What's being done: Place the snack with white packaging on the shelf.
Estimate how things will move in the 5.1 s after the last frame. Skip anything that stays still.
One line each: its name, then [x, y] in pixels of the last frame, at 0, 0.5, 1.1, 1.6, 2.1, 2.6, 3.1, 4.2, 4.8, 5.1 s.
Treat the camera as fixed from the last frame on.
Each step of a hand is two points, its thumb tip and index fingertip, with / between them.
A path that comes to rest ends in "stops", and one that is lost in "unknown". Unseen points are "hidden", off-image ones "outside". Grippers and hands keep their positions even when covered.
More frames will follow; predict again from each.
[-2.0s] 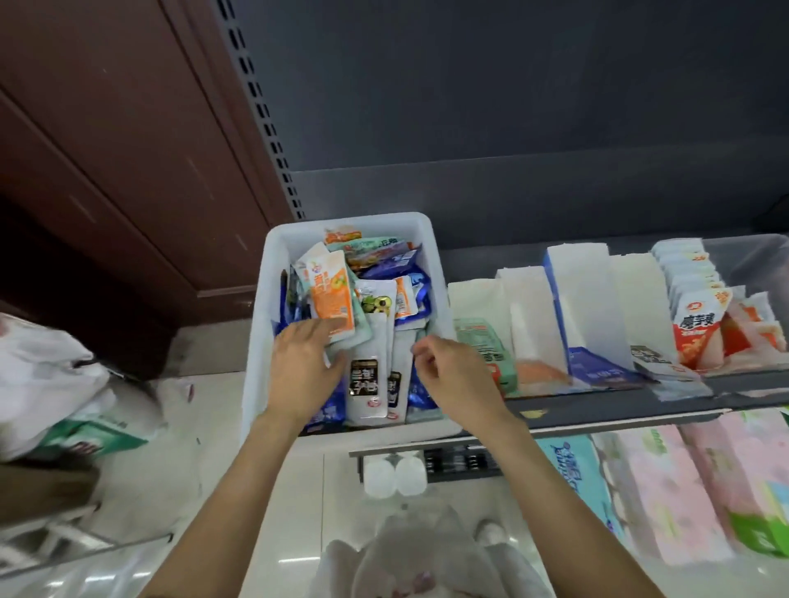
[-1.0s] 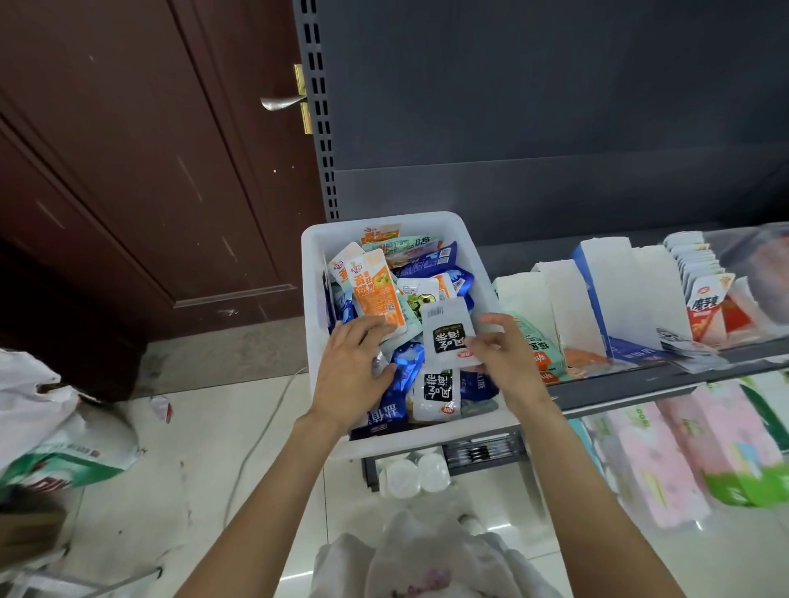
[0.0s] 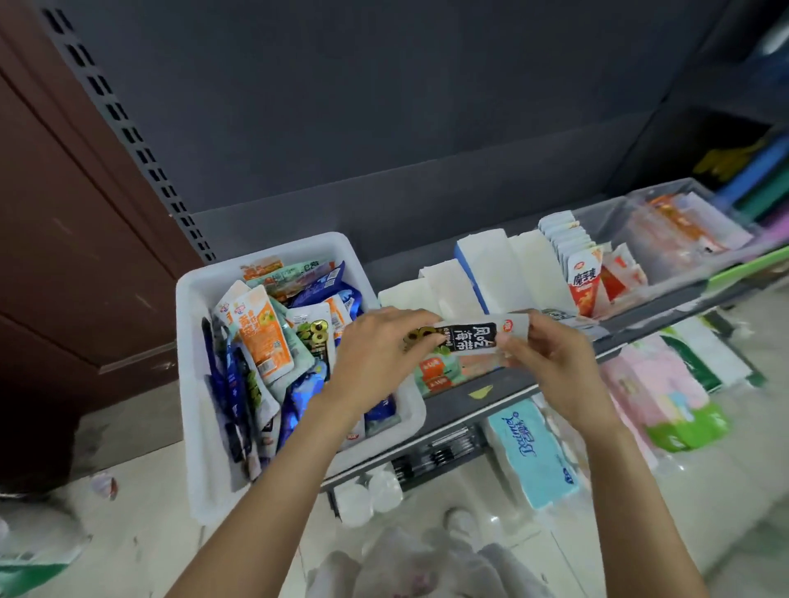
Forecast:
white seaweed snack packet: [466, 335] [592, 294] [575, 307] [562, 317] stops
orange and white snack packet: [261, 333] [261, 333] [261, 333] [261, 333] [282, 320] [316, 345] [501, 295] [474, 348] stops
mint green snack packet: [293, 355] [293, 355] [293, 355] [293, 355] [293, 355] [293, 355] [293, 355] [293, 355] [293, 319] [319, 326]
left hand: [442, 333]/[441, 322] [565, 302]/[565, 274] [494, 315]/[498, 305] [273, 392]/[248, 371] [275, 373]/[249, 355] [315, 342]/[293, 316] [474, 300]/[479, 291] [264, 377]/[254, 359] [282, 333]/[269, 322] [322, 332]/[318, 313]
right hand: [500, 334]/[494, 329] [637, 303]/[627, 287] [549, 302]/[530, 288] [305, 363]/[296, 349] [292, 348]/[298, 323] [345, 377]/[346, 339] [530, 282]/[523, 281] [344, 337]/[329, 327] [315, 335]/[304, 320] [339, 364]/[343, 336]

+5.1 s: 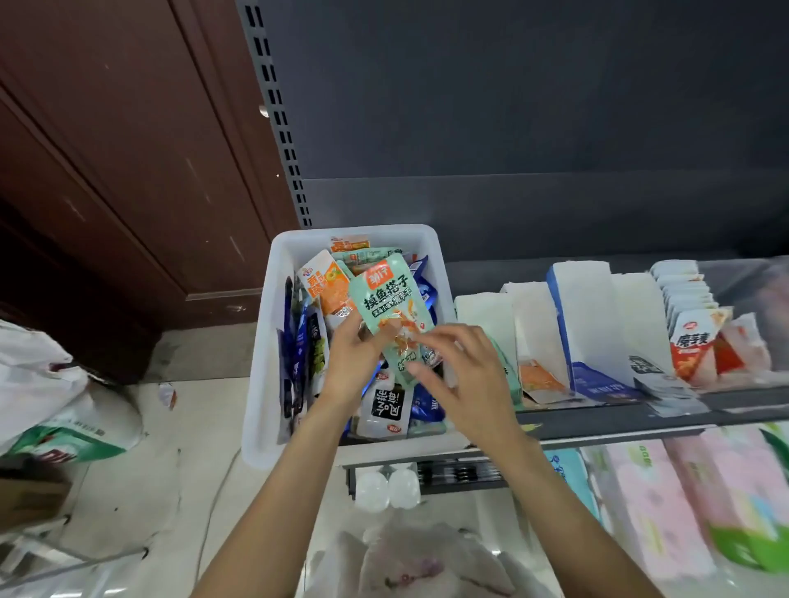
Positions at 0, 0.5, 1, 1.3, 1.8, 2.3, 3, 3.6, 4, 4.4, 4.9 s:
mint green snack packet: [397, 314] [522, 336] [487, 367] stops
white seaweed snack packet: [319, 351] [319, 351] [319, 351] [319, 351] [320, 349] [399, 346] [685, 393] [730, 346] [662, 364] [657, 372] [657, 372]
left hand: [397, 321]/[398, 302] [504, 330]/[512, 320] [475, 383]/[481, 368] [410, 353]/[414, 337] [316, 384]/[301, 354] [379, 347]/[373, 332] [643, 372]/[664, 363] [670, 337]/[672, 328] [642, 359]/[651, 339] [650, 362]/[655, 342] [361, 385]/[354, 368]
right hand: [408, 358]/[416, 330] [566, 331]/[566, 325] [509, 390]/[505, 367] [469, 365]/[452, 345] [323, 364]/[336, 362] [425, 377]/[435, 376] [715, 401]/[729, 393] [787, 345]/[777, 326] [682, 374]/[652, 356] [726, 354]/[698, 337] [458, 371]/[436, 366]

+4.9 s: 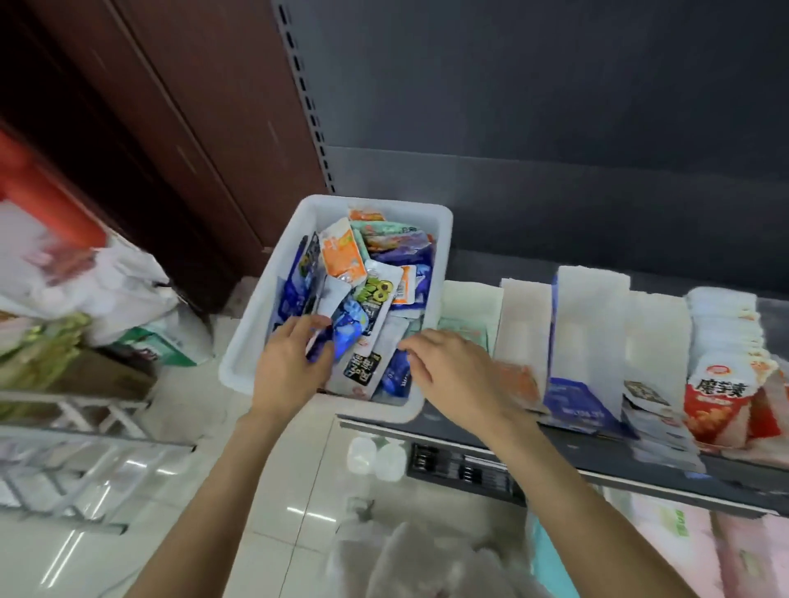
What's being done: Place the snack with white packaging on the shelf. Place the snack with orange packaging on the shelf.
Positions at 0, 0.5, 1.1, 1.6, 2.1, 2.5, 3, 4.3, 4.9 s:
blue snack packet: [303, 277] [300, 285] [316, 275] [384, 288] [592, 368] [586, 404] [579, 403] stops
blue snack packet: [348, 327] [348, 327] [348, 327] [348, 327] [348, 327] [348, 327] [348, 327] [386, 297] [584, 358]
left hand: [327, 341]/[325, 325] [274, 311]/[276, 286] [290, 285]/[296, 257] [364, 322]/[357, 328] [560, 341]/[573, 339] [562, 383]/[576, 380] [446, 318]/[458, 319] [354, 296]/[361, 280] [547, 341]/[552, 330]
right hand: [410, 349]/[396, 340] [282, 293]/[309, 279] [322, 279]/[330, 263] [403, 310]/[403, 315] [639, 372]/[628, 360] [642, 416]/[614, 386] [612, 376]/[590, 344] [422, 311]/[440, 295] [644, 353]/[638, 350]

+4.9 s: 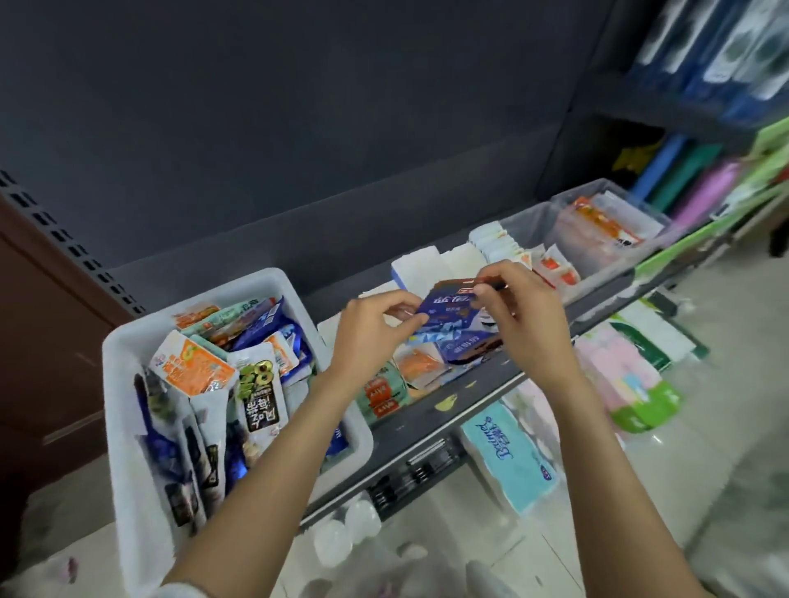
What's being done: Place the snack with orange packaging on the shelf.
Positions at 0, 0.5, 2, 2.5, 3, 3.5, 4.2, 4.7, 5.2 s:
blue snack packet: [450, 311] [471, 342] [468, 341] [468, 341] [468, 341] [468, 341] [468, 341] hidden hidden
blue snack packet: [159, 441] [159, 441] [157, 425] [175, 424] [241, 379] [335, 348] [470, 319] [451, 334] [468, 339]
left hand: [423, 315]/[421, 306] [453, 341]/[455, 329] [166, 469]/[111, 435] [161, 464]/[107, 433] [198, 399]/[210, 394] [302, 367]/[308, 347] [447, 317]/[454, 309] [427, 345]/[437, 324] [227, 421]/[204, 393]
right hand: [480, 282]/[476, 283] [499, 323]/[493, 321] [149, 430]/[163, 408] [189, 428]/[184, 406] [266, 386]/[258, 364] [348, 341]/[353, 289] [503, 314]/[492, 305] [481, 321]/[459, 317] [276, 354]/[252, 344]

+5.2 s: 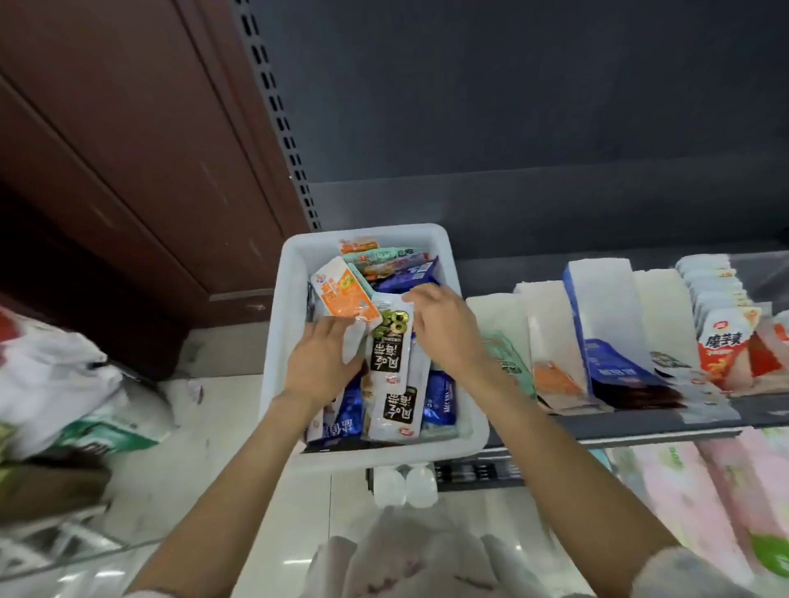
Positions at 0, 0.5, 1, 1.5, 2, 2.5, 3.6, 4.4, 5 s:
blue snack packet: [429, 301] [422, 298] [420, 316] [508, 341] [651, 366] [603, 359] [628, 381] stops
white seaweed snack packet: [388, 345] [388, 345] [388, 345] [388, 345] [388, 345] [388, 345] [397, 367] [493, 342] [744, 342]
left hand: [360, 352]/[349, 319] [361, 316]/[355, 301] [396, 304]/[391, 300] [483, 333]/[503, 316] [648, 350]/[668, 351] [594, 369]/[605, 354] [363, 367]/[352, 338] [488, 361]/[480, 360] [713, 345]/[735, 319]
right hand: [423, 311]/[404, 292] [427, 321]/[410, 308] [441, 331]/[440, 312] [527, 336]/[534, 304] [719, 385]/[696, 360] [643, 374]/[619, 349] [404, 353]/[417, 318] [529, 379]/[538, 370] outside

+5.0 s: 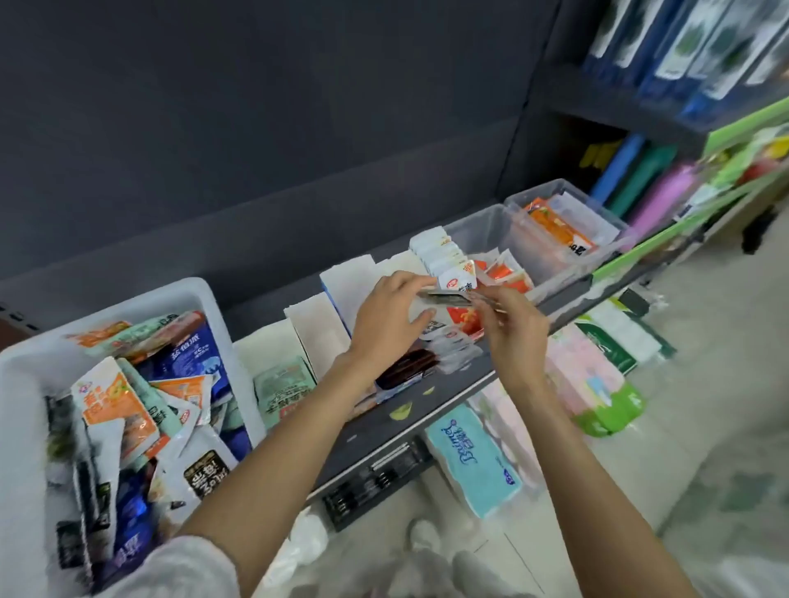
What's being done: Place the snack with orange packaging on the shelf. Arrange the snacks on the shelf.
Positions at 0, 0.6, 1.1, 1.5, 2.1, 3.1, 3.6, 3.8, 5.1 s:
white seaweed snack packet: [446, 297] [423, 325] [438, 333] [438, 333] [438, 333] [438, 333] hidden hidden hidden
white seaweed snack packet: [203, 471] [203, 471] [203, 471] [178, 476] [160, 451] [462, 296] [423, 316] [417, 319] [368, 347]
white seaweed snack packet: hidden hidden hidden hidden hidden [197, 447] [197, 447] [197, 447] [161, 455]
left hand: [429, 308]/[435, 281] [415, 334]/[420, 318] [182, 429]/[185, 426] [138, 505]/[116, 468] [157, 469]/[166, 438] [443, 302]/[442, 277] [422, 325]/[422, 316] [362, 321]/[365, 324] [148, 471]/[132, 467]
right hand: [479, 300]/[473, 291] [450, 341]/[431, 330] [254, 402]/[235, 398] [164, 510]/[199, 422] [162, 403]/[161, 422] [503, 301]/[491, 285] [447, 326]/[430, 314] [419, 311]/[401, 303] [138, 507]/[153, 494]

